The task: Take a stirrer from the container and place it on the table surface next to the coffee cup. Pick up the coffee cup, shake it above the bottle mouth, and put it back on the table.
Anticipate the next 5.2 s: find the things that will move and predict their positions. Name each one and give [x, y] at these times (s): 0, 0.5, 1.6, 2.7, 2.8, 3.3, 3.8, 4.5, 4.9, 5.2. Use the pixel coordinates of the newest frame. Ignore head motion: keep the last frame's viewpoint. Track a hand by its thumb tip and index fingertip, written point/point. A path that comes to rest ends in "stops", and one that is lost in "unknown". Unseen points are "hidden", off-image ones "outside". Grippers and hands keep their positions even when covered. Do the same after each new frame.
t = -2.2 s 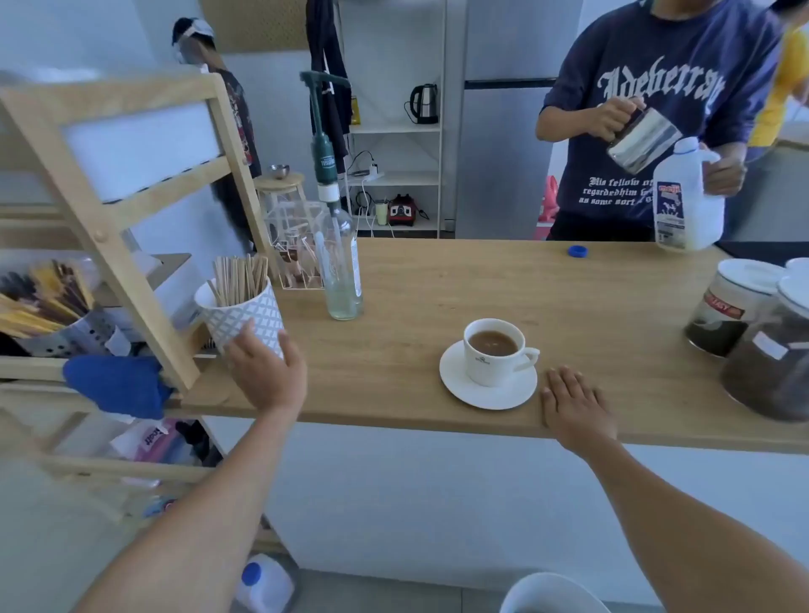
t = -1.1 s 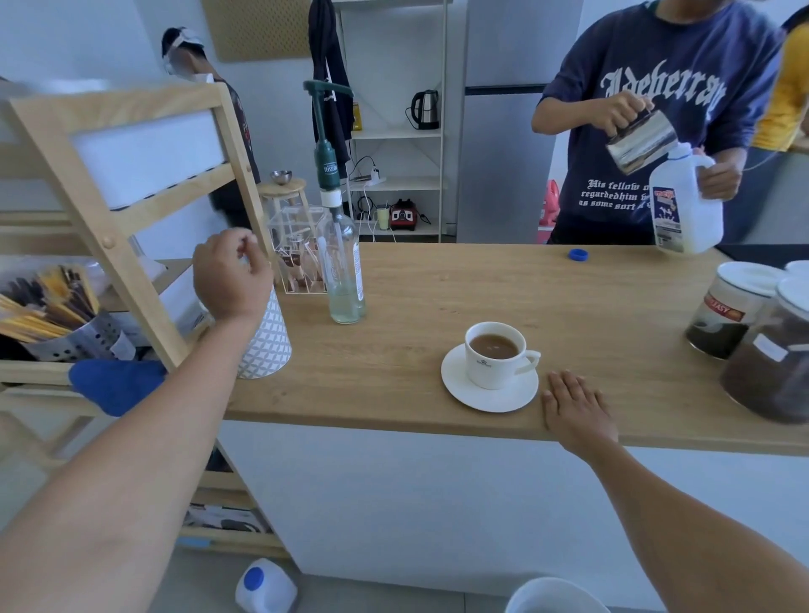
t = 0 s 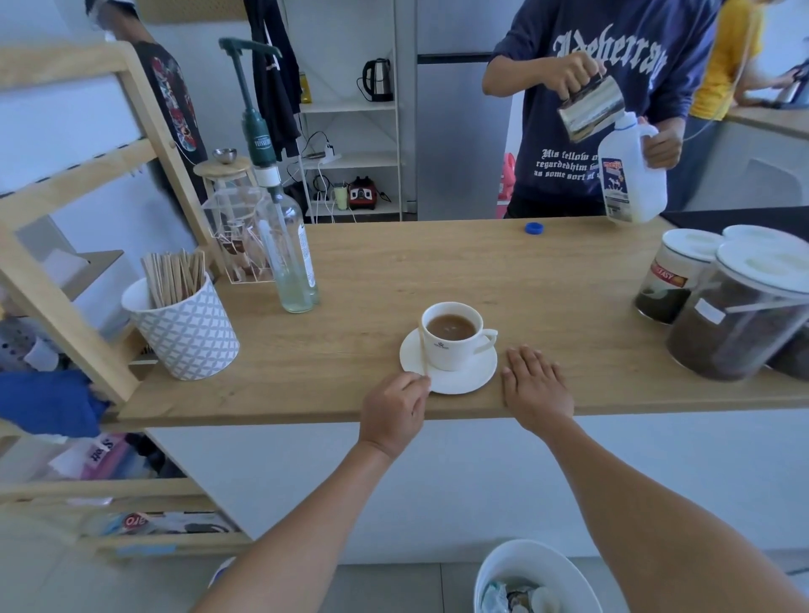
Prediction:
wooden stirrer: [423, 359] [423, 365] [403, 358] [330, 339] stops
white coffee cup: [451, 336] [451, 336] [430, 328] [347, 316] [347, 316] [347, 316] [338, 296] [303, 158] [288, 125] [289, 113]
white saucer: [449, 360] [449, 360] [431, 352] [353, 338] stops
left hand: [420, 393]/[426, 387] [412, 370]/[410, 365] [412, 315]/[404, 338] [320, 290]/[306, 323] [297, 271]/[291, 306] [304, 290]/[326, 304] [297, 273]/[322, 282] [251, 126]/[286, 151] outside/[204, 57] outside/[237, 10]
right hand: [509, 367]/[514, 347] [513, 363]/[515, 354] [461, 318]/[468, 352] [381, 298]/[392, 325] [386, 291]/[386, 319] [379, 302]/[372, 321] [372, 283]/[365, 299] [346, 141]/[334, 160] [330, 107]/[323, 126] [329, 93]/[322, 113]

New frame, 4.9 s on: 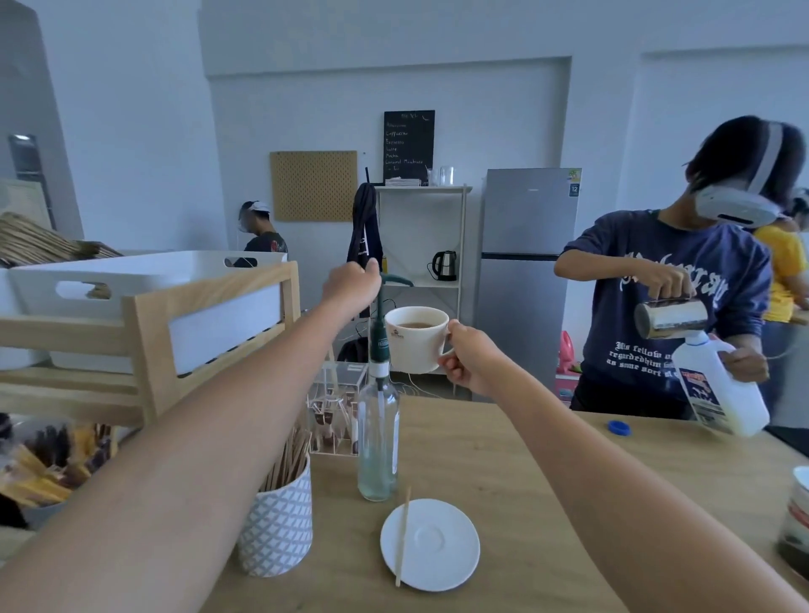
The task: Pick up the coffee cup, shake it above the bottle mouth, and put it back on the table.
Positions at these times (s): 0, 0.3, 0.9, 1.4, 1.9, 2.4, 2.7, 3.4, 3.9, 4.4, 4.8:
white coffee cup: [416, 339] [416, 328] [418, 323] [413, 337] [414, 342] [419, 336] [425, 338] [430, 416] [432, 499] [428, 517] [429, 516]
left hand: [369, 257]/[366, 292] [388, 245]/[387, 254] [411, 260]/[404, 270] [407, 278]/[411, 287] [407, 269]/[399, 279] [408, 233]/[396, 253] [367, 256]/[361, 290] [388, 367]/[410, 413] [390, 431]/[409, 490] [390, 445]/[406, 499] [381, 481]/[379, 528]
right hand: [452, 328]/[443, 340] [450, 316]/[441, 328] [452, 310]/[439, 321] [446, 326]/[433, 334] [443, 336]/[433, 343] [449, 327]/[439, 338] [458, 330]/[452, 341] [463, 410]/[464, 427] [463, 491]/[467, 511] [460, 512]/[461, 532] [470, 507]/[471, 529]

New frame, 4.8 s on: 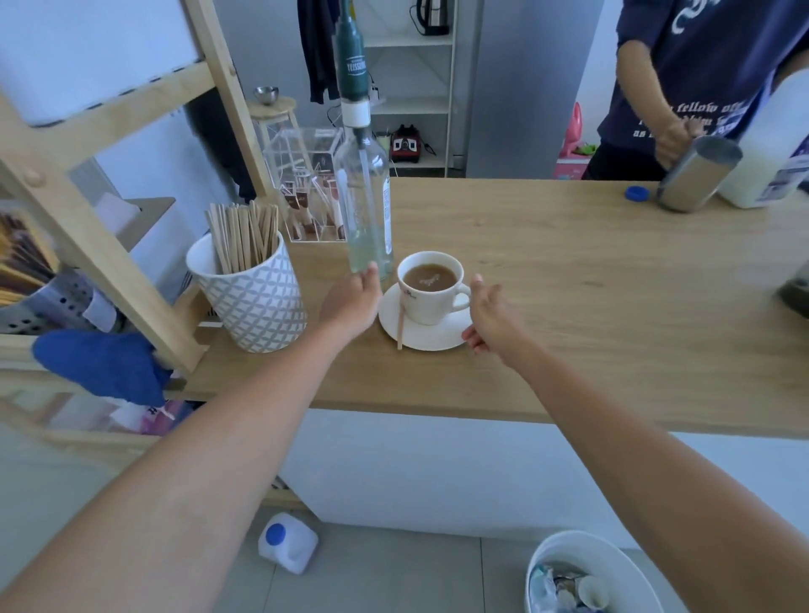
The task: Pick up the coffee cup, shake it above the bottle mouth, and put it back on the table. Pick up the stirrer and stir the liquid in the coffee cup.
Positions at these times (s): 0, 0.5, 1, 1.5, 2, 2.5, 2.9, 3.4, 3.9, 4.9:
wooden stirrer: [401, 319] [401, 319] [401, 302] [443, 245] [434, 262] [444, 264] [450, 263] [431, 256] [450, 264] [514, 282]
left hand: [373, 258]/[376, 304] [365, 321]/[352, 298] [364, 321]/[352, 299] [366, 320]/[353, 299] [366, 320]/[353, 298] [366, 321]/[353, 298] [366, 320]/[354, 298] [366, 320]/[353, 296] [367, 321]/[354, 298] [395, 289]/[373, 264]
right hand: [475, 276]/[474, 298] [403, 344]/[391, 316] [415, 338]/[409, 338] [481, 207]/[465, 216] [455, 214]/[443, 235] [451, 198]/[446, 226] [455, 196]/[451, 221] [450, 205]/[436, 229] [462, 213]/[449, 238] [596, 310]/[566, 306]

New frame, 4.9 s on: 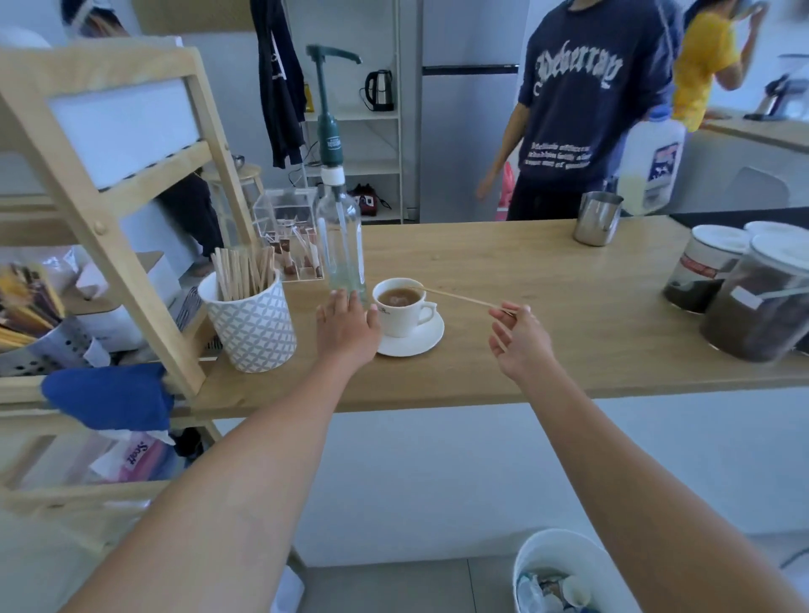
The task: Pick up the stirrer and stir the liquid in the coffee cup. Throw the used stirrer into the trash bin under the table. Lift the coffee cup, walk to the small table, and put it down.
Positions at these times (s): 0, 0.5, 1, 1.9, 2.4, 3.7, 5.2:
wooden stirrer: [465, 300] [665, 390] [678, 514] hidden hidden hidden hidden
white coffee cup: [399, 307] [399, 307] [399, 307] [399, 307] [399, 307] [399, 305] outside
white saucer: [403, 329] [403, 329] [403, 329] [403, 329] [403, 329] [399, 326] outside
left hand: [370, 304]/[351, 288] [520, 379]/[499, 348] [538, 408]/[516, 375] [539, 412]/[518, 376] [417, 325]/[404, 299] [380, 282]/[374, 317] outside
right hand: [522, 305]/[500, 304] [738, 393]/[709, 395] [721, 483]/[698, 493] [662, 466]/[647, 487] [510, 337]/[513, 324] [423, 303]/[431, 325] outside

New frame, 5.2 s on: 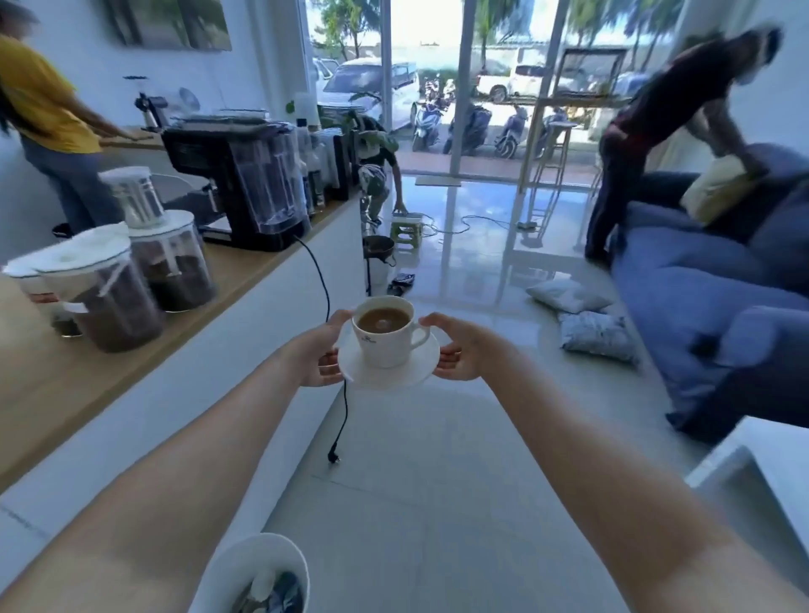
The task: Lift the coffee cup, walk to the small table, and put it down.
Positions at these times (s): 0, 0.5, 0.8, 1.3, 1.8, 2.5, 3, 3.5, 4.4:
white coffee cup: [384, 332] [568, 311] [648, 309] outside outside outside outside outside outside
white saucer: [388, 355] [564, 333] [639, 330] [794, 361] outside outside outside outside outside
left hand: [361, 311]/[353, 349] [554, 287]/[533, 315] [637, 283]/[612, 309] outside/[767, 336] outside outside outside outside outside
right hand: [416, 324]/[425, 350] [600, 310]/[599, 334] [685, 310]/[682, 334] outside outside outside outside outside outside

